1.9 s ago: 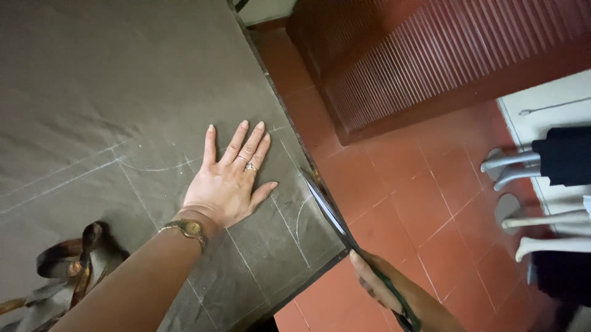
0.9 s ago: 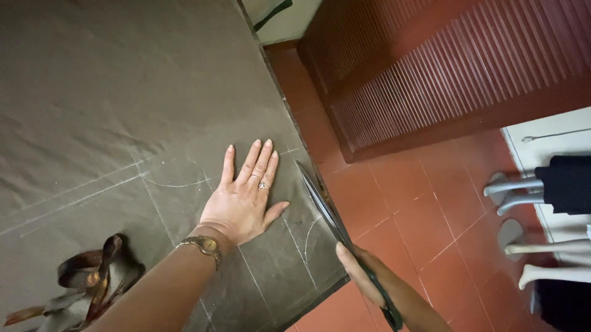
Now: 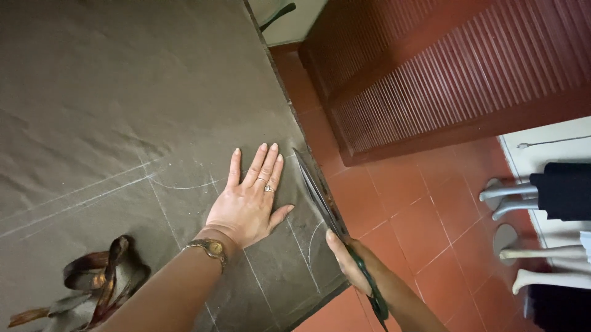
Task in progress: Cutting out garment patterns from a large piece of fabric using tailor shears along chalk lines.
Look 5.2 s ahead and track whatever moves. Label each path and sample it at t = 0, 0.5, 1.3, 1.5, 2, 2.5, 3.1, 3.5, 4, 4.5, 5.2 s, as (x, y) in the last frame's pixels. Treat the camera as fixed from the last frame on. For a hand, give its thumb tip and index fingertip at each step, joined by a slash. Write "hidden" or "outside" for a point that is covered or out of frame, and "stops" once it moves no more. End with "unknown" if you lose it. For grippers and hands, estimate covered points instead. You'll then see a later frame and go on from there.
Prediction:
green-handled tailor shears: (340, 231) (338, 227) (397, 168) (398, 163) (375, 139) (367, 130) (367, 129) (366, 131) (349, 137) (343, 138) (333, 143)
left hand: (293, 208)/(281, 158) (293, 208)/(281, 157) (313, 222)/(295, 185) (317, 230)/(299, 198) (338, 234)/(326, 201) (339, 234)/(325, 199) (337, 233)/(330, 200) (336, 232)/(329, 199) (337, 234)/(328, 202) stops
right hand: (327, 235)/(339, 262) (320, 227)/(342, 257) (404, 169)/(413, 187) (406, 159)/(414, 181) (383, 147)/(397, 150) (377, 137)/(390, 134) (378, 138)/(398, 125) (375, 140)/(392, 132) (356, 146)/(375, 137) (351, 147)/(369, 138) (338, 152)/(359, 140)

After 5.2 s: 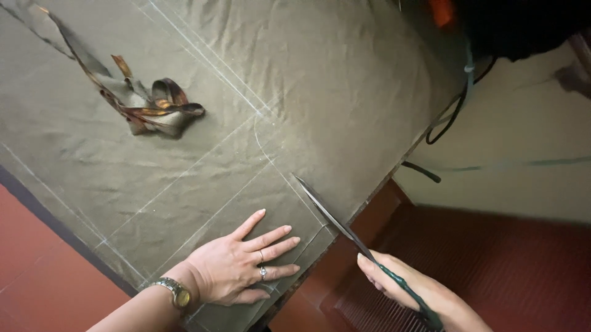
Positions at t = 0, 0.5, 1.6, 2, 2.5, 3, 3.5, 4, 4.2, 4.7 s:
green-handled tailor shears: (361, 247) (344, 232) (324, 216) (320, 216) (300, 210) (268, 180) (283, 170) (282, 186) (271, 159) (259, 169)
left hand: (266, 300)/(299, 271) (227, 202)/(241, 157) unknown
right hand: (356, 257)/(378, 275) (336, 239)/(358, 254) (314, 219)/(339, 240) (309, 221)/(335, 241) (287, 215)/(307, 235) (248, 264)/(266, 197) (256, 229)/(277, 187) (239, 256)/(274, 201) (234, 230)/(279, 175) unknown

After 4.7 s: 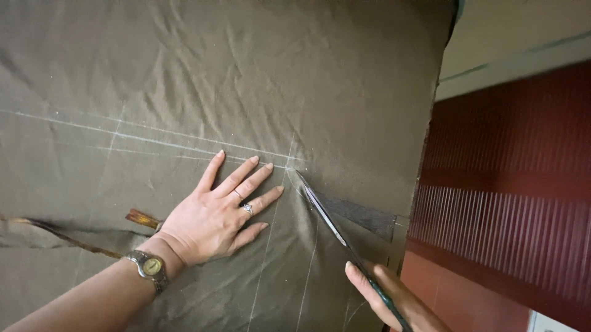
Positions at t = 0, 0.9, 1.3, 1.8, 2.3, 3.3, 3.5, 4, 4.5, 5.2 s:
green-handled tailor shears: (350, 253) (326, 255) (318, 256) (352, 276) (467, 303) (474, 278) (451, 269) (408, 229) (407, 218) (384, 185)
narrow fabric offcut with patterned edge: (395, 282) (395, 282) (395, 282) (395, 282) (395, 282) (368, 260) (211, 277) (179, 258) stops
left hand: (266, 228)/(282, 190) (265, 229)/(279, 188) (264, 227)/(278, 187) (272, 236)/(284, 194) (345, 262)/(338, 213) (358, 281)/(355, 274) (209, 293)/(203, 294) (289, 269)/(283, 239) (296, 262)/(291, 226) (296, 258)/(292, 223)

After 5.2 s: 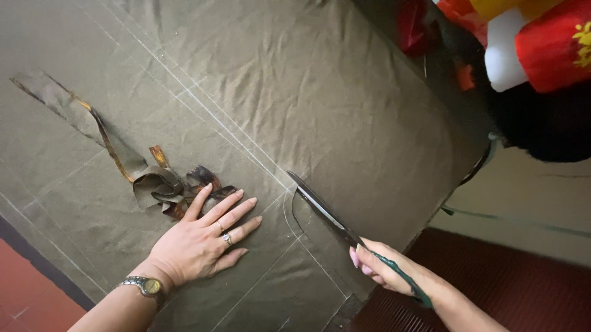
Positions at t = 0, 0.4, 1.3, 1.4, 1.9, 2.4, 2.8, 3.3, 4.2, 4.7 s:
green-handled tailor shears: (354, 240) (355, 234) (355, 238) (355, 239) (333, 216) (336, 217) (313, 197) (315, 197) (307, 191) (301, 179)
left hand: (246, 252)/(262, 220) (247, 252)/(261, 220) (248, 250)/(262, 219) (248, 250)/(261, 218) (246, 250)/(258, 218) (245, 250)/(256, 218) (244, 250)/(256, 218) (242, 251)/(254, 220) (124, 180)/(149, 144) (120, 173)/(147, 134)
right hand: (353, 243)/(360, 268) (354, 246)/(370, 262) (350, 244)/(373, 264) (350, 243)/(370, 266) (328, 222)/(349, 237) (329, 222)/(349, 239) (306, 201)/(327, 220) (305, 201)/(327, 218) (299, 199)/(315, 208) (297, 187)/(313, 206)

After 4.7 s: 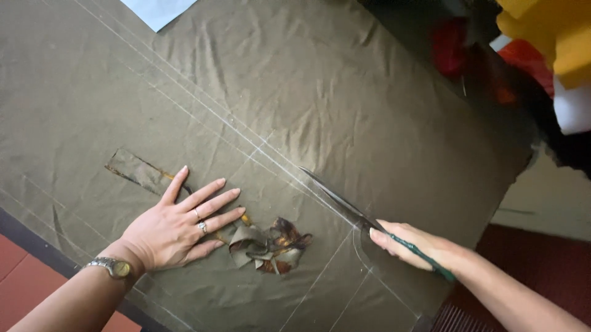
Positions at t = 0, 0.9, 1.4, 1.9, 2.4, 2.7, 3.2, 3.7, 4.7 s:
green-handled tailor shears: (373, 223) (370, 222) (355, 210) (341, 196) (338, 193) (318, 181) (314, 181) (283, 154) (256, 141)
left hand: (220, 247)/(242, 210) (220, 245)/(243, 208) (220, 244)/(242, 208) (221, 244)/(241, 207) (221, 244)/(240, 207) (219, 245)/(238, 208) (214, 245)/(233, 208) (209, 243)/(228, 205) (46, 64)/(44, 15)
right hand: (373, 234)/(387, 248) (367, 230)/(387, 244) (349, 217)/(376, 225) (335, 204)/(360, 214) (328, 198)/(357, 208) (311, 186)/(335, 201) (304, 185)/(332, 194) (273, 162)/(300, 172) (249, 149)/(272, 160)

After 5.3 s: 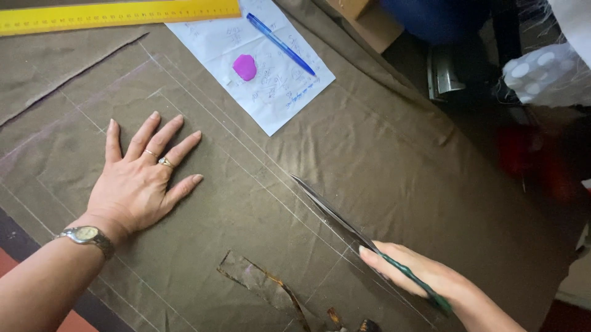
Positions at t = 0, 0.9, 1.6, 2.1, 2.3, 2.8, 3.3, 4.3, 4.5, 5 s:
green-handled tailor shears: (367, 243) (336, 216) (331, 210) (301, 181) (293, 175) (294, 180) (295, 179) (289, 170) (274, 157) (261, 141)
left hand: (199, 179)/(199, 135) (196, 178)/(195, 132) (193, 174)/(191, 127) (193, 171)/(190, 123) (192, 172)/(188, 123) (181, 166)/(171, 115) (144, 98)/(131, 49) (149, 101)/(135, 51) (149, 100)/(134, 49) (147, 96)/(131, 46)
right hand: (362, 252)/(383, 267) (330, 224)/(356, 238) (319, 212)/(349, 232) (298, 208)/(317, 208) (311, 221)/(285, 184) (297, 189)/(307, 210) (287, 185)/(304, 212) (283, 173)/(302, 200) (268, 162)/(291, 185) (253, 154)/(276, 159)

